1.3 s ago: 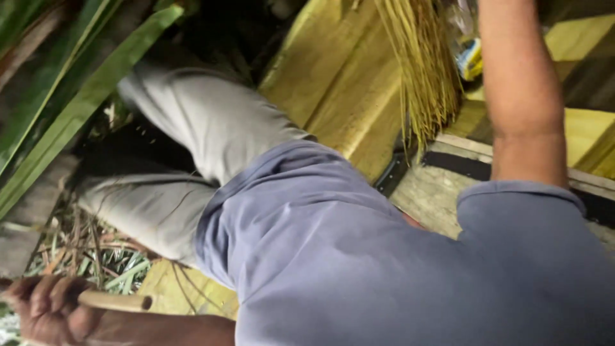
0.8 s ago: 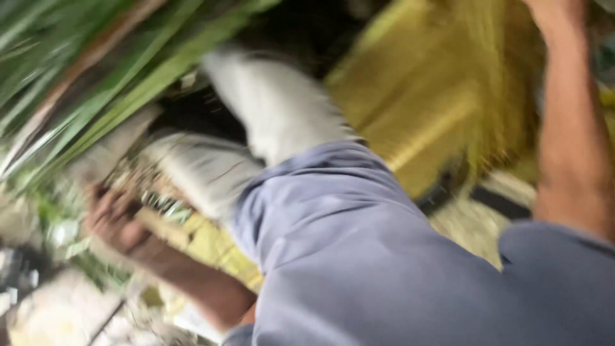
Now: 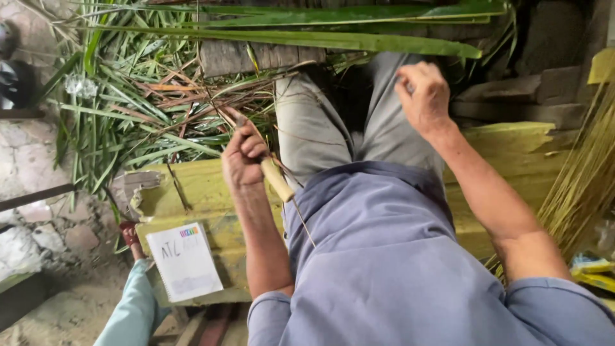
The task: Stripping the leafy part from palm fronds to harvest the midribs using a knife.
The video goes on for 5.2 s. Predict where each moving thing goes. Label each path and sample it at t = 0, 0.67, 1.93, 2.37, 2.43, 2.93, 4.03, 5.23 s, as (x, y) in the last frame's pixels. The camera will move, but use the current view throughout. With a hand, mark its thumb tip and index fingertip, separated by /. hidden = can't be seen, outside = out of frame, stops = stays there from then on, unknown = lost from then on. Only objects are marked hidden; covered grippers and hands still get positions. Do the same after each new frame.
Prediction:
knife with wooden handle: (267, 168) (279, 173) (274, 168) (273, 169) (274, 169) (274, 169) (286, 166) (314, 175)
long green palm leaflet: hidden hidden hidden hidden hidden hidden (516, 34) (220, 91)
left hand: (240, 128)/(240, 124) (256, 135)/(258, 127) (255, 131)/(253, 123) (254, 133)/(253, 125) (254, 133)/(253, 125) (252, 134)/(252, 126) (265, 131)/(265, 123) (304, 129)/(302, 118)
right hand: (400, 84)/(396, 78) (396, 58)/(398, 62) unknown

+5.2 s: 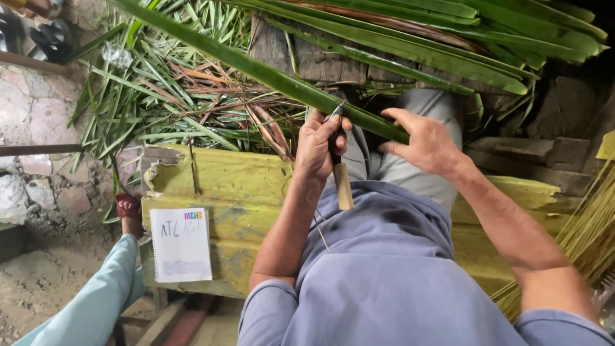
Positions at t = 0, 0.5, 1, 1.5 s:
knife with wooden handle: (338, 163) (340, 170) (348, 175) (347, 178)
long green palm leaflet: (259, 72) (291, 59) (295, 64) (291, 68)
left hand: (335, 118)/(333, 107) (344, 126)/(343, 110) (359, 132)/(359, 115) (359, 132)/(355, 112)
right hand: (382, 147)/(384, 113) (385, 128)/(384, 130) (382, 130)/(379, 145) (380, 135)/(369, 133)

